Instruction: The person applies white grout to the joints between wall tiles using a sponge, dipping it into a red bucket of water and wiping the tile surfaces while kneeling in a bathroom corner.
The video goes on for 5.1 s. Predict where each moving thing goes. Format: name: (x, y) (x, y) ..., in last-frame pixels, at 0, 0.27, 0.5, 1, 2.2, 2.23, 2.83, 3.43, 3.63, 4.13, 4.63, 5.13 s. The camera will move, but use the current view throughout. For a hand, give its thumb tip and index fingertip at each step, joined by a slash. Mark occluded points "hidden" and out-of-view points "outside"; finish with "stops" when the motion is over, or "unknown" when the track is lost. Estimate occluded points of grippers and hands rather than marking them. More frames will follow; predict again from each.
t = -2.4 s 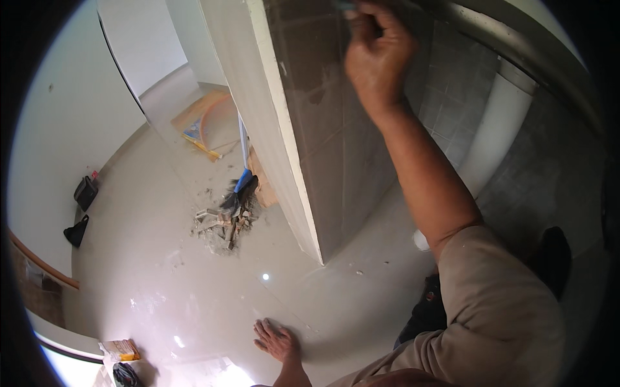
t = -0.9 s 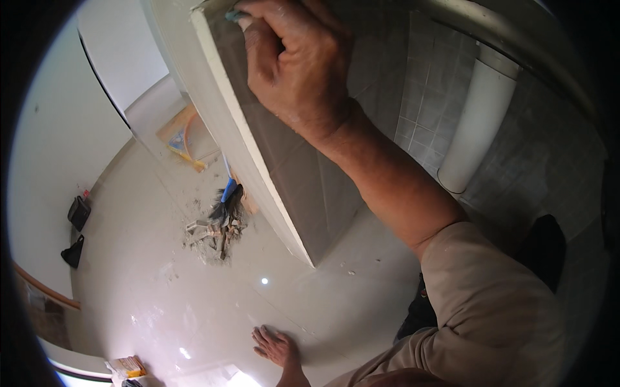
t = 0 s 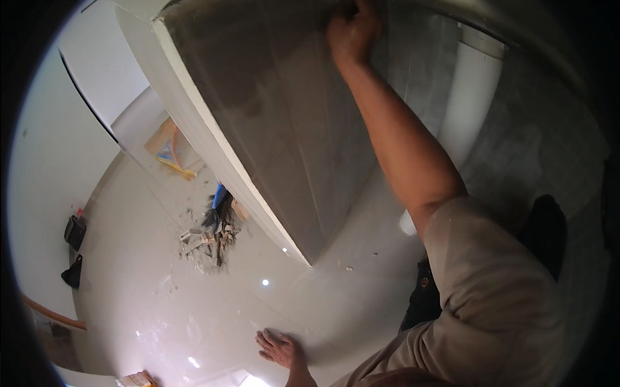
small teal sponge: hidden hidden hidden hidden hidden hidden hidden (374, 19) (367, 4) (312, 13) (244, 23) (293, 229)
right hand: (348, 2)/outside (351, 4)/outside outside (345, 2)/outside outside outside outside (383, 18)/(382, 15) (371, 4)/outside outside outside (307, 221)/(301, 219)

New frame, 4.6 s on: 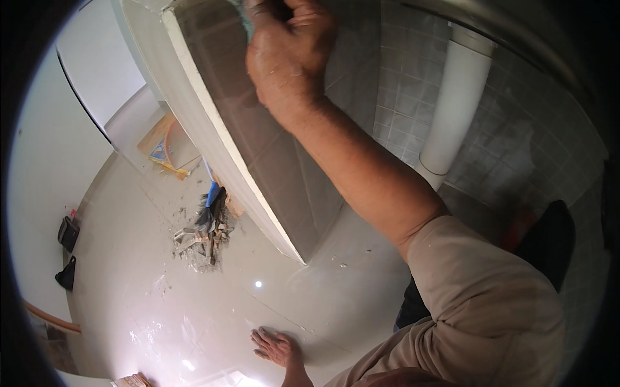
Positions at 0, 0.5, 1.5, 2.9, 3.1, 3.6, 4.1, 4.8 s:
small teal sponge: (243, 17) (287, 219) hidden (529, 224) (541, 200) (553, 86) stops
left hand: (276, 334)/(259, 330) (272, 334)/(256, 330) (266, 337)/(255, 335) (260, 339)/(246, 334) (265, 332)/(250, 329) (287, 321)/(276, 319) (277, 327)/(268, 328) (276, 321)/(267, 321)
right hand: outside (301, 211)/(295, 209) (517, 246)/(518, 248) (527, 224)/(526, 221) (537, 200)/(540, 198) (557, 84)/(559, 90) (549, 77)/(555, 85) (549, 73)/(558, 78)

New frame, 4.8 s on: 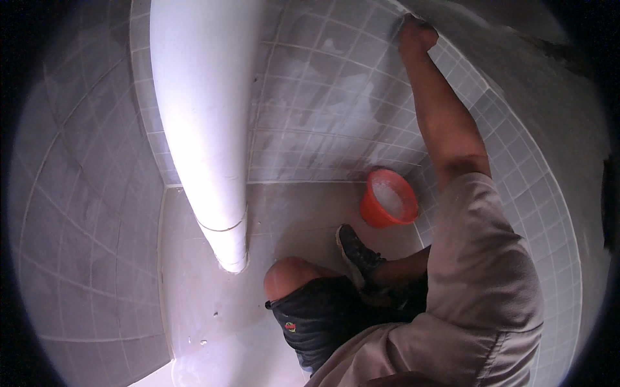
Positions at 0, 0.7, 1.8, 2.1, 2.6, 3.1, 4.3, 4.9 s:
small teal sponge: (401, 26) (442, 35) (408, 18) (419, 16) (383, 23) (333, 3) hidden hidden
right hand: (405, 13)/(417, 18) (446, 47)/(446, 39) (403, 17)/(406, 10) (400, 18)/(407, 19) (396, 30)/(395, 19) (350, 4)/outside outside outside

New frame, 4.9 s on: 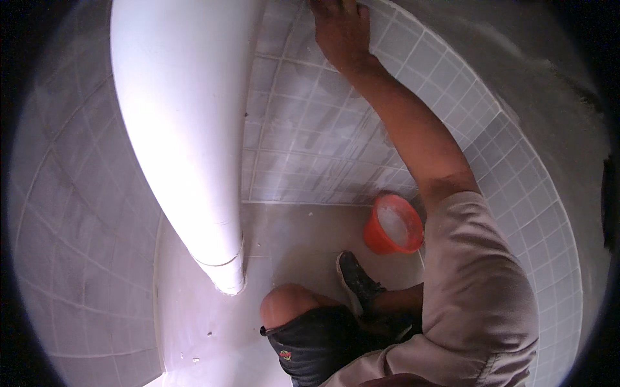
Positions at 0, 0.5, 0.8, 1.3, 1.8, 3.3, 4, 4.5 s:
small teal sponge: hidden hidden hidden hidden (233, 84) (395, 171) (393, 223) (405, 217)
right hand: (325, 12)/outside (328, 8)/outside outside outside (260, 88)/(238, 82) (403, 179)/(400, 171) (398, 204)/(397, 205) (397, 207)/(394, 205)

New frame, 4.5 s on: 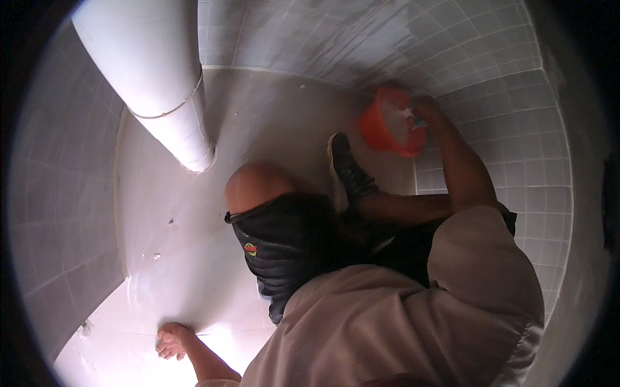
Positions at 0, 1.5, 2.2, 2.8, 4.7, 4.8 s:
small teal sponge: (418, 122) (351, 41) hidden hidden hidden hidden
right hand: (412, 108)/(408, 105) (346, 40)/(343, 24) unknown

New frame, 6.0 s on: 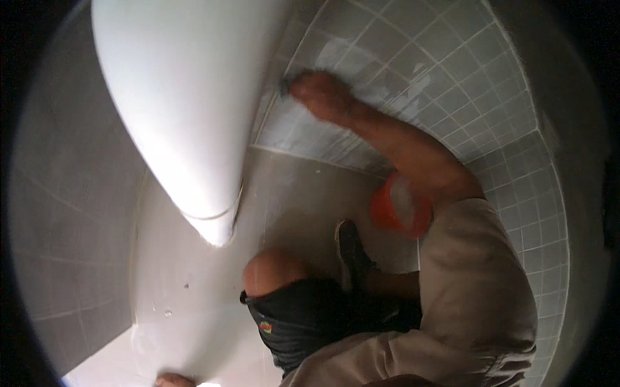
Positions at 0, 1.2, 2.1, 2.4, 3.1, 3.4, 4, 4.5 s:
small teal sponge: (285, 87) (387, 107) (381, 124) hidden hidden hidden hidden hidden
right hand: (310, 83)/(300, 77) (403, 109)/(393, 102) (397, 131)/(398, 124) (419, 195)/(421, 192) (423, 190)/(425, 188) (427, 189)/(429, 187) (299, 131)/(298, 118) (228, 123)/(224, 119)

